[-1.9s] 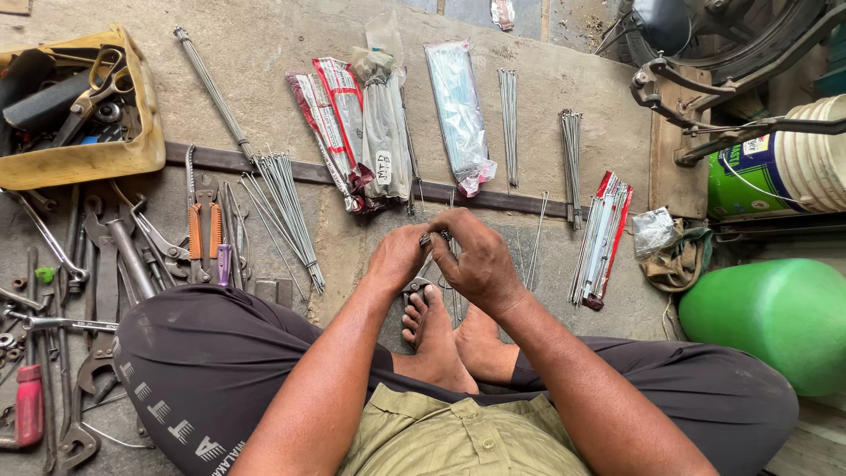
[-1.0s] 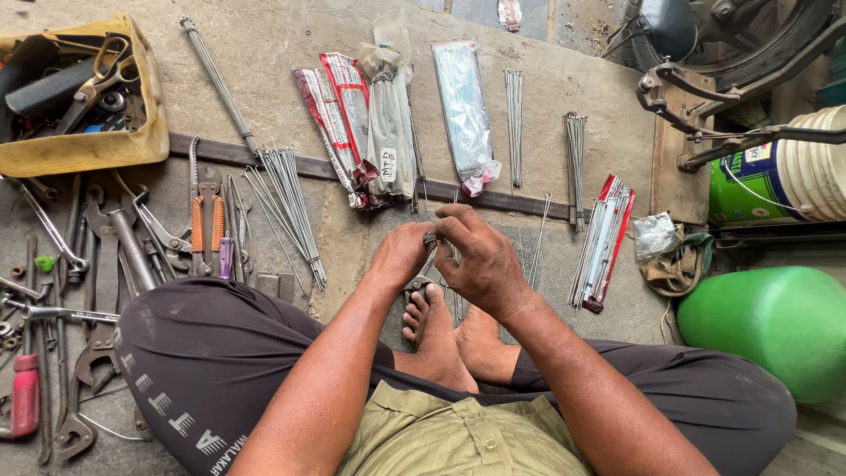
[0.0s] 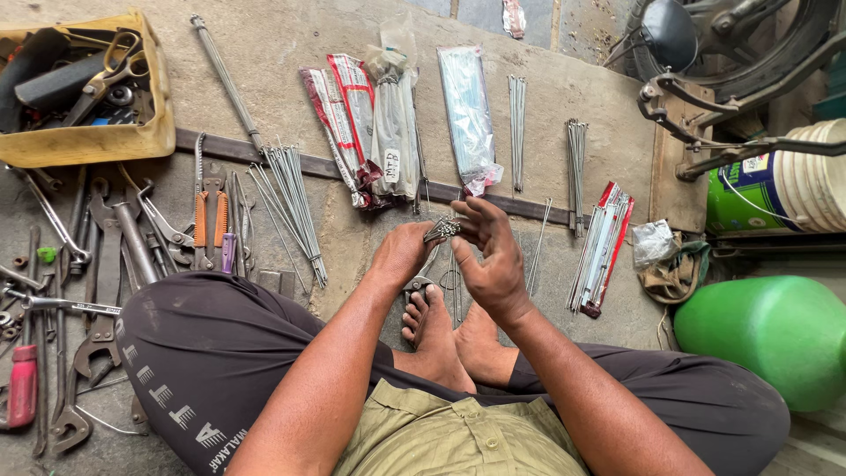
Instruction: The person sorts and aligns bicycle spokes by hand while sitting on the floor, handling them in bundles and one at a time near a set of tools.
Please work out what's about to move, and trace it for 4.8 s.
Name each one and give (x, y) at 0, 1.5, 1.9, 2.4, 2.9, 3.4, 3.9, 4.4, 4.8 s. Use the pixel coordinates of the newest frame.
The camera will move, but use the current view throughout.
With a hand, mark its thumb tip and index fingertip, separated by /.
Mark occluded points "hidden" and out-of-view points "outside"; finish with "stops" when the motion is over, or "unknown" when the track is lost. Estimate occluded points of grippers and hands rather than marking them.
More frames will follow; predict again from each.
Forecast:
large bundle of grey spokes: (439, 235) (429, 241) (426, 241) (403, 240) (408, 240) (402, 240) (367, 223) (391, 231) (405, 232)
left hand: (439, 238)/(434, 235) (424, 251)/(440, 237) (416, 249)/(423, 242) (417, 245)/(422, 238) (429, 240)/(431, 233) (426, 242)/(426, 236) (399, 240)/(401, 233) (409, 242)/(411, 234) (424, 240)/(424, 232)
right hand: (454, 242)/(464, 205) (426, 246)/(427, 228) (435, 243)/(435, 226) (439, 246)/(440, 221) (542, 256)/(551, 270) (532, 249)/(541, 250) (430, 279)/(433, 268) (457, 257)/(456, 242) (591, 274)/(598, 275)

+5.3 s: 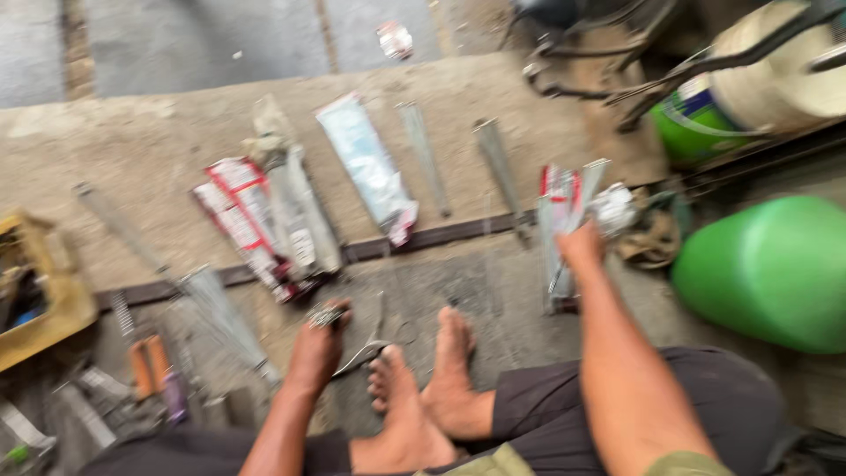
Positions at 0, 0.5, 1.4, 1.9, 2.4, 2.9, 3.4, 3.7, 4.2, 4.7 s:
large bundle of grey spokes: (326, 316) (329, 319) (336, 317) (334, 312) (341, 316) (332, 301) (349, 336) (354, 343) stops
bundle of shiny silver spokes: (579, 212) (358, 306) (346, 322) (344, 312) (349, 316) (334, 303) (350, 339) (355, 346) (358, 350) (362, 350)
left hand: (343, 317)/(345, 305) (336, 320)/(335, 318) (328, 320)/(329, 309) (326, 323)/(329, 302) (326, 325)/(330, 302) (340, 328)/(342, 318) (363, 364)/(367, 364) (367, 367)/(371, 370) stops
right hand: (556, 233)/(577, 229) (352, 315)/(349, 308) (344, 321)/(335, 312) (344, 318)/(325, 302) (351, 319)/(326, 302) (351, 322)/(349, 315) (359, 356)/(368, 364) (358, 356)/(366, 347) (359, 357)/(371, 357) (362, 361)/(370, 368)

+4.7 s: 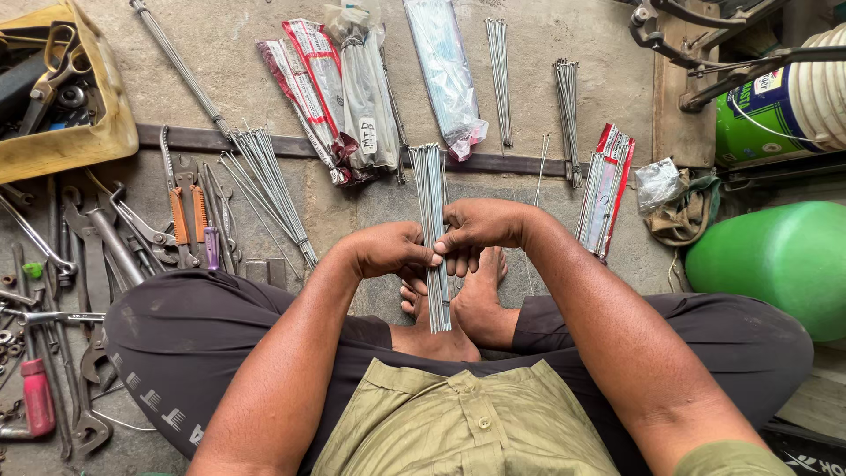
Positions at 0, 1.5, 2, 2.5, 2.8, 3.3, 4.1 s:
large bundle of grey spokes: (431, 238) (430, 232) (436, 229) (441, 235) (434, 240) (437, 235) (413, 229)
bundle of shiny silver spokes: (439, 238) (608, 199) (600, 196) stops
small bunch of loose spokes: (590, 205) (590, 205) (590, 205) (590, 205) (583, 207) (588, 203) (436, 213)
left hand: (437, 257)/(437, 266) (443, 246)/(442, 259) (452, 245)/(452, 258) (456, 251)/(454, 266) (449, 255)/(449, 265) (450, 251)/(451, 263) (430, 246)/(430, 254)
right hand: (438, 248)/(440, 259) (601, 204)/(610, 208) (603, 195)/(619, 193) (567, 221)/(588, 222) (565, 222)/(581, 222) (568, 219)/(577, 222) (427, 216)/(430, 222)

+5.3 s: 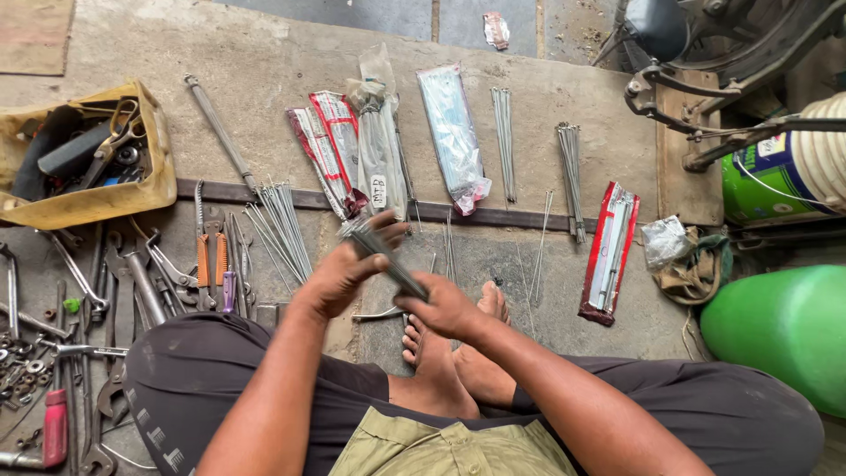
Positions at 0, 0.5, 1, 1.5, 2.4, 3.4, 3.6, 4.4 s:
large bundle of grey spokes: (389, 264) (404, 280) (408, 275) (397, 272) (399, 274) (409, 271) (407, 280) (404, 285)
left hand: (398, 257)/(399, 232) (437, 271)/(416, 271) (434, 266)/(421, 267) (417, 270)/(418, 257) (415, 266)/(418, 259) (414, 272)/(412, 259) (411, 281)/(413, 268) (394, 275)/(406, 264)
right hand: (402, 301)/(404, 296) (384, 274)/(388, 275) (387, 287)/(392, 283) (401, 260)/(397, 257) (397, 264)/(401, 270) (373, 273)/(383, 262) (372, 295)/(375, 285) (373, 285)/(371, 276)

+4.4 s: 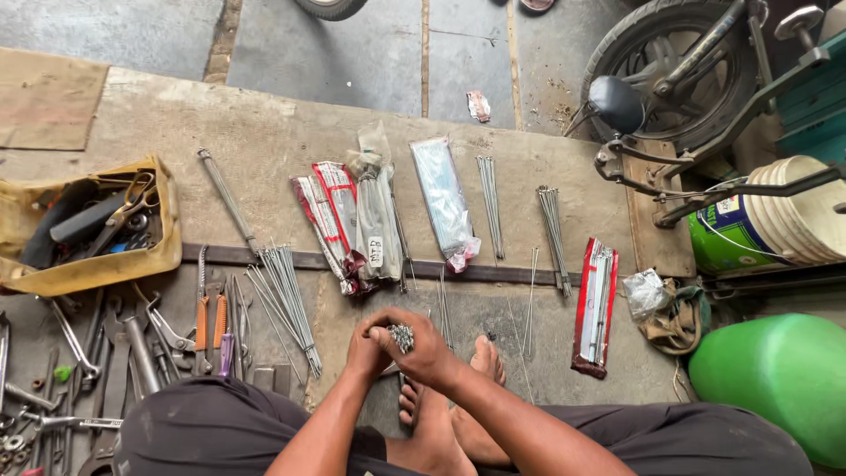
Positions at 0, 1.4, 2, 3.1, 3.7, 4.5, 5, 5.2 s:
large bundle of grey spokes: (400, 340) (418, 311) (424, 317) (405, 317) (400, 312) (393, 319) (404, 320) (407, 321)
left hand: (391, 331)/(402, 321) (409, 321)/(404, 312) (446, 357)/(432, 379) (399, 318)/(402, 304) (396, 315)/(399, 304) (400, 317)/(399, 305) (396, 323)/(401, 314) (394, 324)/(399, 316)
right hand: (372, 337)/(370, 330) (395, 295)/(390, 303) (411, 266)/(392, 267) (374, 330)/(382, 318) (386, 325)/(380, 298) (393, 309)/(377, 302) (375, 335)/(377, 295) (386, 344)/(368, 326)

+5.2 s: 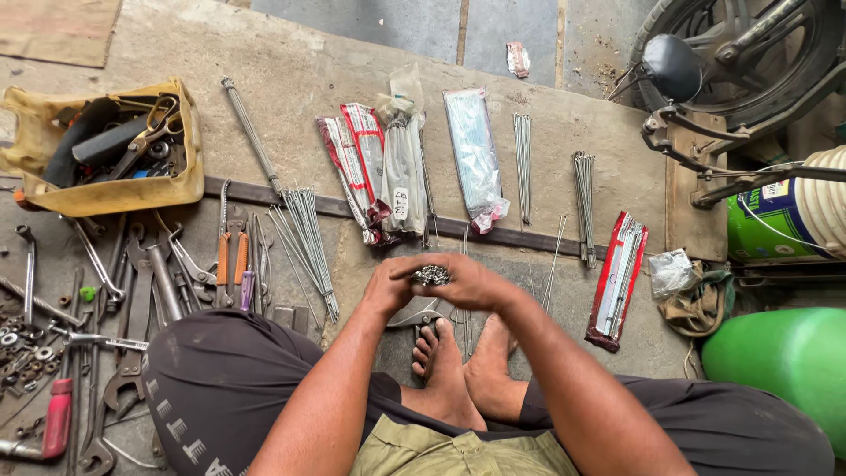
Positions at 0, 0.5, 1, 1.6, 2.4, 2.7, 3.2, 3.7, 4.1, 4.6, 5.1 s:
large bundle of grey spokes: (431, 276) (437, 247) (447, 273) (422, 260) (418, 260) (413, 257) (418, 266) (414, 249) (417, 252) (421, 248) (419, 243)
left hand: (414, 278)/(420, 271) (429, 257)/(424, 259) (430, 273)/(430, 268) (427, 269)/(424, 258) (431, 267)/(416, 264) (426, 265)/(416, 250) (420, 290)/(419, 275) (406, 283)/(395, 271) (404, 268)/(404, 262) (414, 278)/(411, 258) (416, 261)/(417, 256)
right hand: (411, 297)/(394, 277) (406, 248)/(426, 235) (411, 290)/(406, 278) (438, 247)/(403, 235) (423, 252)/(410, 253) (417, 251)/(402, 255) (423, 288)/(394, 275) (410, 254)/(398, 246) (413, 269)/(403, 268) (411, 266)/(409, 260) (403, 264)/(396, 249)

